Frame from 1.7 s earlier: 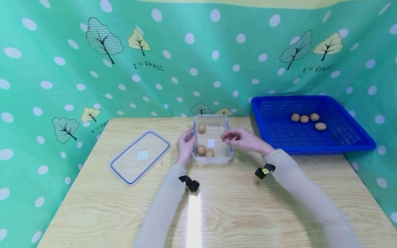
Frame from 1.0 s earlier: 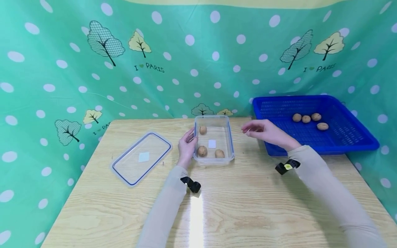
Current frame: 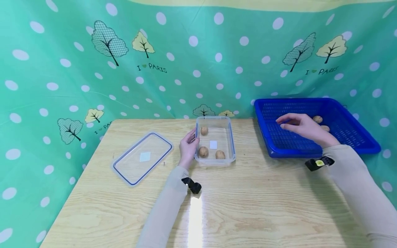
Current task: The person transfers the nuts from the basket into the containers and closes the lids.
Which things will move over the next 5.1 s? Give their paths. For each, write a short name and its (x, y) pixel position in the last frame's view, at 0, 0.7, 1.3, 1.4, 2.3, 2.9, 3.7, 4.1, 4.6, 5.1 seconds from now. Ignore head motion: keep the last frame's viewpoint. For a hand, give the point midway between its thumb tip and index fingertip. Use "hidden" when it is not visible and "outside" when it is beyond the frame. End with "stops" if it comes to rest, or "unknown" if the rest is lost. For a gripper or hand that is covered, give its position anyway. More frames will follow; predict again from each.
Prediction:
walnut: (326, 128) (326, 128) (326, 128) (326, 128) (326, 128) (326, 128) (311, 128) (303, 127) (291, 129) (284, 122)
right hand: (279, 123) (297, 112) (300, 107) (300, 107) (301, 111) (315, 115) unknown

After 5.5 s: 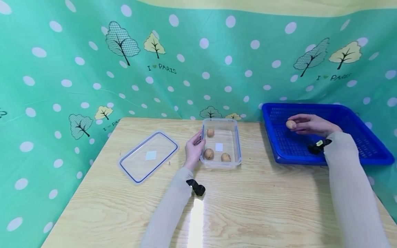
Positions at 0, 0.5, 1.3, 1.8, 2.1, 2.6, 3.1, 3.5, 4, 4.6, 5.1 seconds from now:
walnut: (291, 125) (285, 122) (275, 121) (269, 122) (262, 126) (249, 132) (239, 140) (230, 144) (226, 147) (218, 138) (218, 138)
right hand: (291, 123) (285, 120) (274, 119) (267, 121) (260, 124) (247, 131) (236, 139) (228, 144) (223, 146) (226, 145) (235, 141)

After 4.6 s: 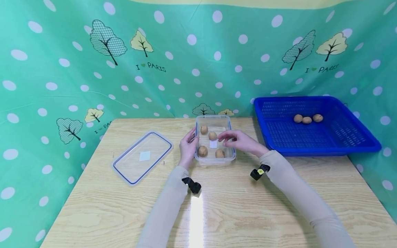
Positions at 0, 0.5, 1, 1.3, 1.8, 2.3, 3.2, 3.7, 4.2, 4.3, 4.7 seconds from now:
right hand: (219, 141) (228, 137) (237, 130) (243, 125) (256, 118) (271, 111) (280, 103) (285, 103) (291, 105) (292, 106) (295, 107)

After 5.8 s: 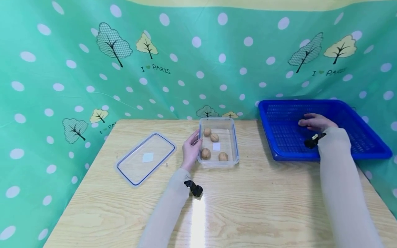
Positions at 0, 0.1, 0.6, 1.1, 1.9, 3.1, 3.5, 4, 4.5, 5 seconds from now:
walnut: (302, 123) (299, 123) (287, 128) (284, 129) (278, 116) (265, 116) (254, 120) (246, 126) (238, 133) (231, 141)
right hand: (302, 118) (301, 120) (287, 126) (285, 127) (278, 114) (264, 114) (254, 119) (245, 125) (236, 132) (229, 141)

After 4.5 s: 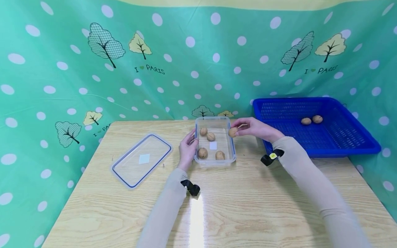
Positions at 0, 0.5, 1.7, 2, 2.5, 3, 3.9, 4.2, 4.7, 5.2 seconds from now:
walnut: (233, 132) (227, 140) (223, 148) stops
right hand: (231, 131) (225, 140) (232, 135) (237, 131) (247, 121) (267, 112) (285, 104) (289, 102) (300, 106) (305, 108)

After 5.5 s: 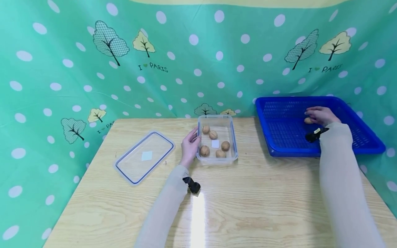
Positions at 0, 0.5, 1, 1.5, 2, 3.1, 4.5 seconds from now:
walnut: (309, 121) (300, 122) (292, 123) (291, 122) (289, 119) (276, 114) (225, 141)

